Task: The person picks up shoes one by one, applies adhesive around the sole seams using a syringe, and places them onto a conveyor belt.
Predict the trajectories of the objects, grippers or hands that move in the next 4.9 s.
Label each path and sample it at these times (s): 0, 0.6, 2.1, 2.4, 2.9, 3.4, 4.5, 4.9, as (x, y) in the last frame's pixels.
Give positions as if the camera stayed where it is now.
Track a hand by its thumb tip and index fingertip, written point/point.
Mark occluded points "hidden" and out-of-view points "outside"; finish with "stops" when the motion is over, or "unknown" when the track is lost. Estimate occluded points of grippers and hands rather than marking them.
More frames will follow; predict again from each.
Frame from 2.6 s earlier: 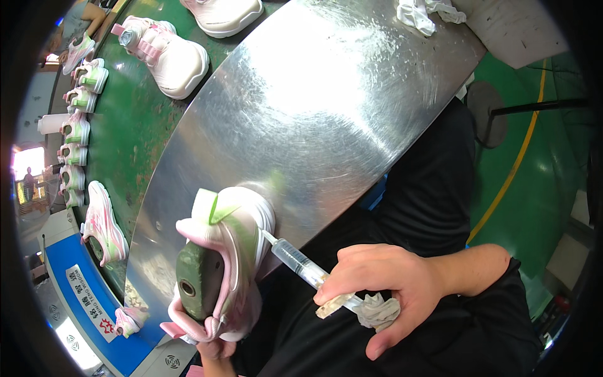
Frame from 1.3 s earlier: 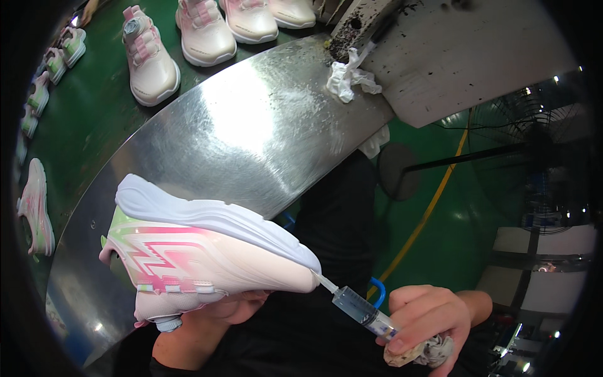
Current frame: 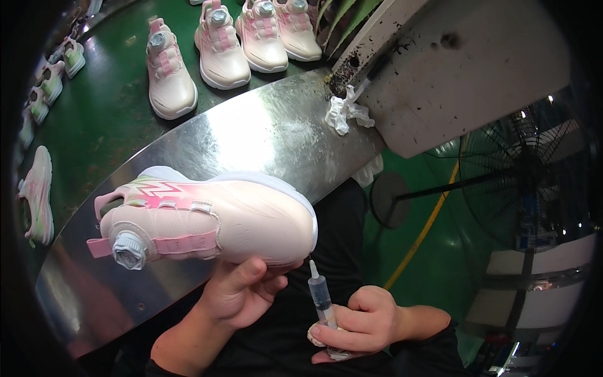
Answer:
adhesive syringe with tissue wad: (324, 307) (297, 192) (280, 160) (284, 159) (317, 174) (316, 201) (148, 281) (145, 274)
pink and white sneaker: (207, 221) (164, 262) (162, 82) stops
pink and white sneaker: (38, 196) (38, 196) (48, 183) (53, 199) (104, 233) (111, 226) (82, 276) (72, 268)
left hand: (255, 260)/(271, 231) (161, 338)/(169, 296) (49, 203)/(36, 191) (45, 231)/(37, 217) (60, 228)/(63, 207) (71, 183)/(81, 156) (138, 297)/(100, 220) (125, 289)/(92, 207)
right hand: (320, 348)/(318, 332) (279, 230)/(288, 186) (262, 207)/(274, 168) (263, 207)/(277, 168) (298, 216)/(308, 172) (307, 259)/(310, 197) (383, 361)/(162, 302) outside/(159, 299)

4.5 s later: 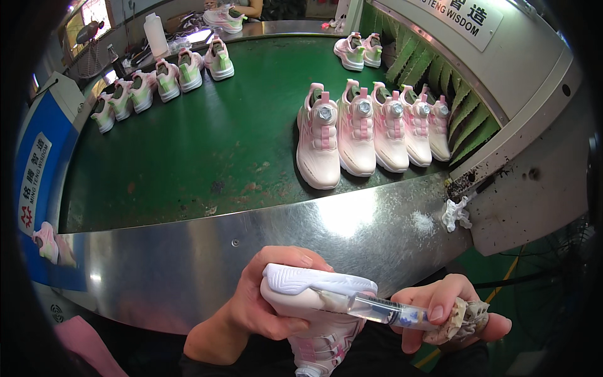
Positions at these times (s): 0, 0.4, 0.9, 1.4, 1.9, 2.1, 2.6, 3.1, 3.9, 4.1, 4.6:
adhesive syringe with tissue wad: (394, 314) (395, 310) (398, 298) (382, 305) (384, 332) (384, 337) (382, 333) (377, 321) (367, 331) (365, 337) (402, 367)
pink and white sneaker: (320, 311) (321, 305) (323, 286) (298, 276) (283, 277) (287, 279) (290, 281) (242, 287) (273, 317) (287, 312) (326, 308)
left hand: (305, 326)/(307, 262) (303, 319)/(302, 249) (277, 278)/(280, 222) (242, 242)/(273, 216) (226, 220)/(255, 210) (236, 216)/(266, 211) (243, 225)/(272, 217) (190, 304)/(184, 260) (243, 374)/(241, 338) outside/(269, 342) (325, 366)/(339, 329)
right hand: (508, 318)/(435, 317) (504, 325)/(433, 316) (478, 322)/(420, 302) (446, 339)/(392, 314) (443, 363)/(397, 341) (442, 365)/(398, 345) (436, 365)/(395, 342) (413, 363)/(384, 329) outside/(372, 341) outside/(368, 349) outside/(416, 376)

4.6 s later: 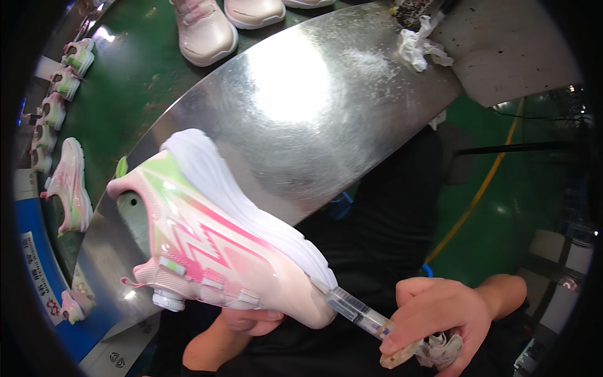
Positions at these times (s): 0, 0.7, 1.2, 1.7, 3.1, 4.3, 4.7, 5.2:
adhesive syringe with tissue wad: (371, 321) (419, 303) (395, 287) (389, 278) (358, 103) (389, 107) (403, 132) (329, 159)
pink and white sneaker: (221, 236) (259, 212) (260, 186) (253, 171) (188, 32) stops
pink and white sneaker: (69, 186) (69, 186) (69, 186) (69, 186) (69, 186) (148, 209) (147, 200) (166, 212)
left hand: (275, 312)/(290, 249) (326, 257)/(319, 180) (318, 237)/(329, 191) (311, 222)/(340, 188) (130, 113)/(136, 115) (99, 225)/(91, 201) (99, 148)/(108, 144) (133, 209)/(125, 132)
right hand: outside/(388, 351) outside/(423, 346) (375, 334)/(378, 322) (374, 321)/(376, 310) (334, 151)/(352, 104) (372, 155)/(385, 105) (393, 176)/(397, 122) unknown

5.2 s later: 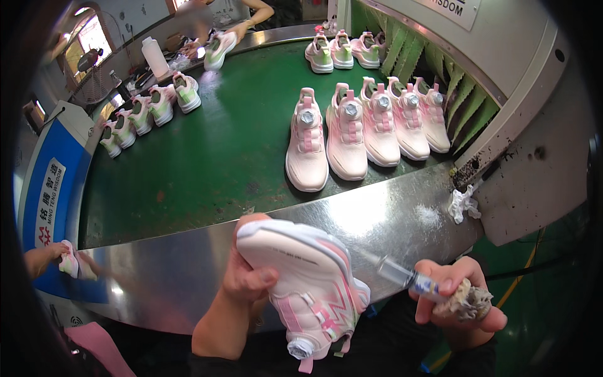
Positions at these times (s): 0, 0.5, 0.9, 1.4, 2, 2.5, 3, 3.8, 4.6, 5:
adhesive syringe with tissue wad: (422, 285) (370, 321) (360, 314) (375, 296) (375, 299) (377, 322) (382, 323) (371, 315) (360, 338) (400, 369)
pink and white sneaker: (303, 287) (285, 307) (283, 306) (291, 290) (293, 275) (276, 281) (282, 276) (256, 288) (285, 310) (323, 310)
left hand: (275, 277)/(273, 220) (292, 320)/(280, 255) (291, 321)/(278, 250) (272, 295)/(260, 227) (246, 250)/(280, 218) (212, 230)/(239, 213) (231, 213)/(259, 203) (214, 298)/(210, 272) (265, 376)/(278, 343) (328, 367)/(344, 329)
right hand: (503, 325)/(444, 287) (502, 336)/(409, 333) (496, 332)/(396, 325) (484, 320)/(404, 303) (447, 337)/(383, 305) (441, 354)/(390, 330) (439, 356)/(396, 331) (397, 362)/(376, 324) outside/(368, 350) outside

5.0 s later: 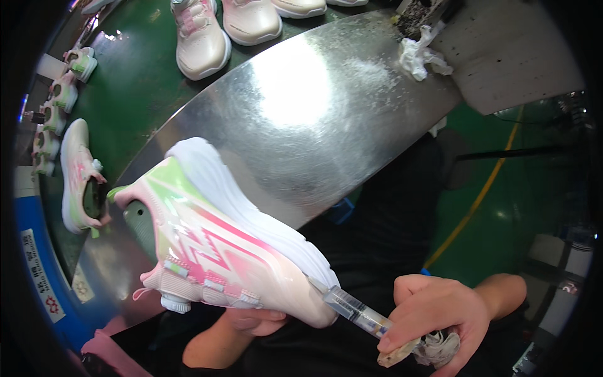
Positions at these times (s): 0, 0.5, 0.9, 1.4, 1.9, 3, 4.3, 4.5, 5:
adhesive syringe with tissue wad: (369, 321) (424, 305) (404, 294) (387, 285) (370, 274) (347, 110) stops
pink and white sneaker: (224, 240) (256, 227) (260, 213) (258, 188) (223, 210) (144, 93) (189, 31) stops
left hand: (279, 312)/(294, 251) (323, 268)/(326, 201) (322, 243)/(323, 174) (312, 230)/(339, 195) (240, 244)/(285, 225) (134, 157)/(141, 136) (71, 181)/(72, 174) (85, 198)/(79, 188) (85, 206)/(80, 197)
right hand: outside/(384, 345) outside/(432, 341) (400, 371)/(401, 333) (374, 323)/(376, 311) (373, 342)/(376, 311) (332, 161)/(341, 116) (335, 161)/(347, 118) (332, 162)/(347, 117) (329, 164)/(344, 118)

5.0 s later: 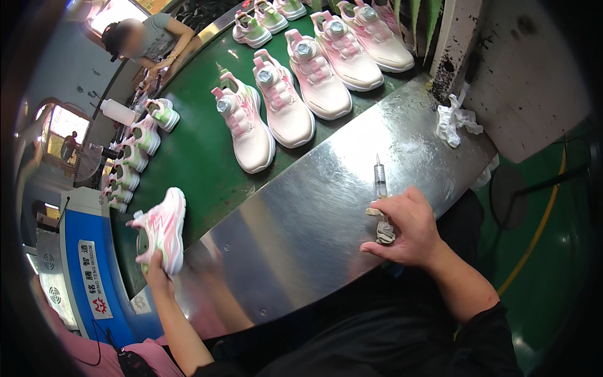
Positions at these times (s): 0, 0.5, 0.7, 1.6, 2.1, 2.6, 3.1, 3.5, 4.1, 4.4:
adhesive syringe with tissue wad: (382, 200) (414, 202) (430, 198) (287, 328) (239, 328) (243, 328) (277, 304) (306, 295) (331, 312) (343, 324)
pink and white sneaker: (163, 233) (215, 257) (218, 255) (196, 302) (159, 315) (171, 311) (208, 292) (226, 276) (257, 269) (255, 271)
left hand: (159, 252)/(154, 243) (171, 258)/(172, 244) (176, 223)/(190, 221) (220, 293)/(210, 237) (237, 322)/(204, 269) (238, 317)/(204, 259) (204, 289)/(199, 236) (184, 267)/(220, 225) (188, 242)/(215, 220) (185, 234)/(210, 213)
right hand: (366, 245)/(377, 207) (396, 247)/(407, 205) (416, 232)/(427, 188) outside/(297, 353) outside/(241, 351) outside/(250, 357) outside/(294, 322) (381, 360)/(321, 310) (390, 373)/(340, 326) outside/(354, 335)

